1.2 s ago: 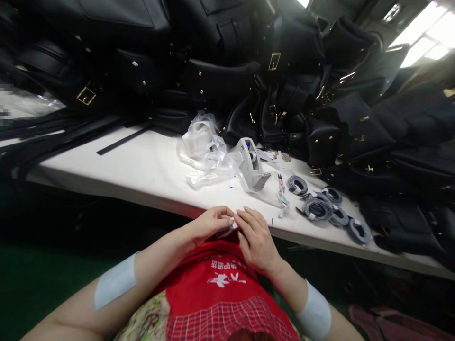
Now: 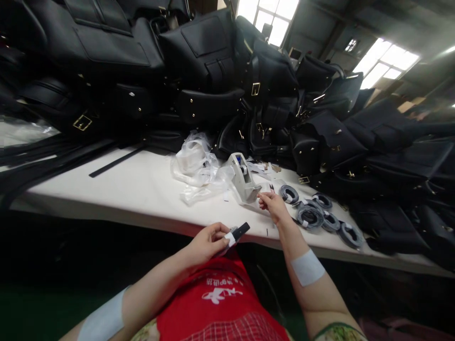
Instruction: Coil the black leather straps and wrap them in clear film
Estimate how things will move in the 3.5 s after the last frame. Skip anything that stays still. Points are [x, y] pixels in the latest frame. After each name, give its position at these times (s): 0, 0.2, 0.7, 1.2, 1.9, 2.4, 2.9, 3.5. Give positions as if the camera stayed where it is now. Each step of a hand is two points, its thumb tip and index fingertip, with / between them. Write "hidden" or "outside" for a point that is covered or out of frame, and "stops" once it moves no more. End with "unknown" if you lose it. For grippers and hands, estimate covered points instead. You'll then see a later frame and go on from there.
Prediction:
coiled black strap in clear film: [235, 234] [233, 229] [230, 223] [225, 224] [229, 216] [238, 218] [231, 208] [224, 213]
left hand: [235, 242]/[230, 238] [234, 238]/[228, 232] [232, 233]/[232, 226] [227, 235]/[228, 225] [225, 232]/[225, 224] [225, 219]/[225, 222] [212, 201]/[208, 213] [213, 203]/[210, 214]
right hand: [258, 193]/[258, 198] [256, 197]/[258, 201] [238, 227]/[236, 232] [228, 231]/[229, 242] [224, 233]/[220, 238] [240, 217]/[239, 223] [249, 175]/[240, 163] [255, 173]/[248, 158]

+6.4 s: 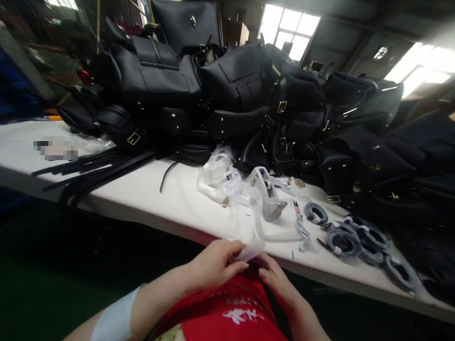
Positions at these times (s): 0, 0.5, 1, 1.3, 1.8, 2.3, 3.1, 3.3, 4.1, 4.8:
long black leather strap: [168, 172] [168, 172] [168, 172] [168, 172] [168, 172] [168, 172] [168, 172] [168, 172] [168, 172] [178, 172]
clear plastic film sleeve: [250, 246] [244, 262] [272, 259] [288, 268] [255, 237] [241, 236] [224, 232] [210, 232] [202, 231] [173, 216]
left hand: [244, 263]/[236, 265] [204, 281]/[195, 289] [175, 266]/[169, 281] [235, 270]/[240, 260] [247, 239]/[252, 243] [238, 240]/[241, 238] [228, 234]/[219, 233] [215, 227]/[204, 231] [203, 221]/[203, 224] [178, 185]/[174, 188]
right hand: [259, 270]/[245, 250] [303, 237]/[286, 230] [386, 238]/[353, 226] [313, 240]/[287, 241] [246, 245]/[238, 254] [242, 243]/[235, 245] [222, 234]/[224, 251] [215, 235]/[216, 250] [210, 242]/[208, 240] [210, 263]/[206, 264]

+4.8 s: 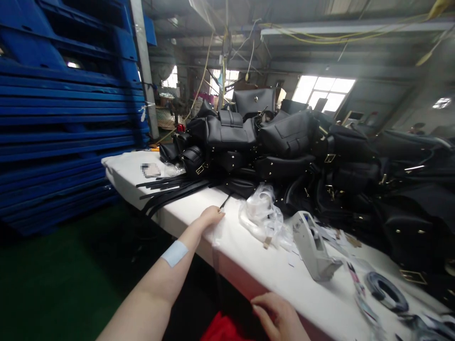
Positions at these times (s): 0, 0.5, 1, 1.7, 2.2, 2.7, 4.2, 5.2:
long black leather strap: [225, 201] [240, 213] [252, 235] [343, 254] [357, 263] [329, 256] [316, 258] [320, 265]
clear plastic film sleeve: [217, 242] [228, 258] [240, 266] [259, 279] [263, 286] [269, 291] [286, 311] [276, 304]
left hand: [226, 213]/[222, 215] [242, 245]/[231, 252] unknown
right hand: [256, 307]/[249, 308] [263, 289]/[257, 297] [238, 248]/[234, 276] [327, 252]/[302, 261] [350, 265]/[313, 272] [335, 257]/[298, 267] [309, 297]/[276, 266] [330, 292]/[296, 276]

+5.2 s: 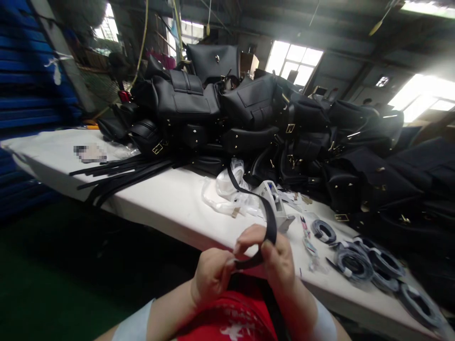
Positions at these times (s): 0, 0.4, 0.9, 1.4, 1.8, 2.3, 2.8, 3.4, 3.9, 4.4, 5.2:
long black leather strap: [271, 224] [240, 216] [247, 224] [245, 223] [240, 218] [269, 154] [292, 130] [253, 216] [293, 247] [274, 320] [270, 304]
clear plastic film sleeve: [234, 263] [230, 253] [230, 261] [225, 249] [234, 226] [249, 187] [263, 183] [253, 216] [293, 247] outside [272, 305]
left hand: [232, 265]/[234, 272] [226, 245]/[228, 260] [228, 256]/[231, 267] [223, 240]/[226, 254] [224, 239]/[227, 253] [244, 176]/[245, 195] [277, 133]/[272, 159] [285, 133]/[282, 165] [295, 275]/[284, 267] [249, 308]/[236, 305] [263, 296]/[253, 301]
right hand: [269, 245]/[242, 238] [237, 223]/[224, 218] [244, 218]/[230, 212] [228, 230]/[212, 226] [226, 228]/[212, 225] [285, 119]/[260, 129] [348, 11]/[297, 65] [310, 109]/[277, 126] [374, 189]/[359, 199] unknown

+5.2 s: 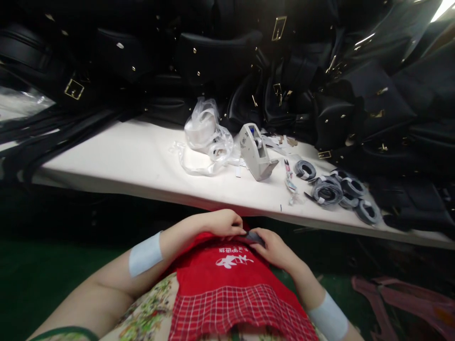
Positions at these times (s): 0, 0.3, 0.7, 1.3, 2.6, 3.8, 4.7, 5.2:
long black leather strap: [252, 238] [245, 224] [256, 201] [260, 207] [284, 214] [260, 196] [249, 178] [265, 203]
clear plastic film sleeve: [254, 238] [268, 230] [256, 215] [265, 222] [287, 214] [261, 209] [255, 179] [273, 209]
left hand: [245, 235]/[236, 239] [229, 218]/[214, 229] [254, 171]/[260, 172] [258, 220]/[262, 217] [282, 219]/[275, 227] [271, 185]/[270, 191] [244, 158]/[258, 171] [275, 207]/[261, 215]
right hand: [255, 245]/[249, 234] [269, 234]/[263, 235] [254, 222]/[242, 237] [269, 222]/[261, 243] [299, 213]/[291, 217] [254, 239]/[245, 245] [270, 218]/[271, 207] [290, 216]/[277, 225]

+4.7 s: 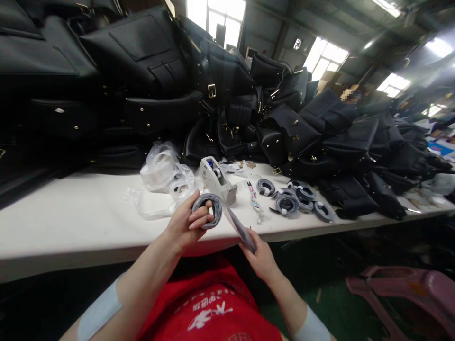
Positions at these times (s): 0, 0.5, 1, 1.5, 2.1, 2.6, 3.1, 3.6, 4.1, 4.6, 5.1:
long black leather strap: [209, 210] [228, 231] [219, 234] [217, 223] [228, 228] [221, 233] [217, 288] [201, 288] [185, 295] stops
clear plastic film sleeve: [215, 210] [236, 236] [225, 232] [222, 222] [228, 228] [221, 233] [217, 292] [201, 290] [185, 295] stops
white paper strips: hidden hidden [202, 194] [202, 194] [202, 194] [202, 194] [202, 194] [202, 194] [202, 194] [208, 209] [202, 277]
left hand: [200, 193]/[210, 204] [237, 233]/[225, 247] [217, 209]/[220, 232] [210, 201]/[218, 217] [216, 210]/[224, 220] [222, 216]/[222, 220] [227, 260]/[228, 248] [204, 267]/[209, 270] [187, 269]/[190, 274] [184, 268]/[189, 274] [188, 261]/[195, 271]
right hand: [240, 246]/[240, 233] [252, 239]/[245, 252] [240, 240]/[232, 241] [230, 231]/[222, 239] [234, 231]/[234, 239] [224, 236]/[222, 237] [220, 282]/[221, 282] [203, 290]/[202, 290] [199, 222]/[198, 216] [215, 208]/[213, 212] [216, 262]/[218, 262]

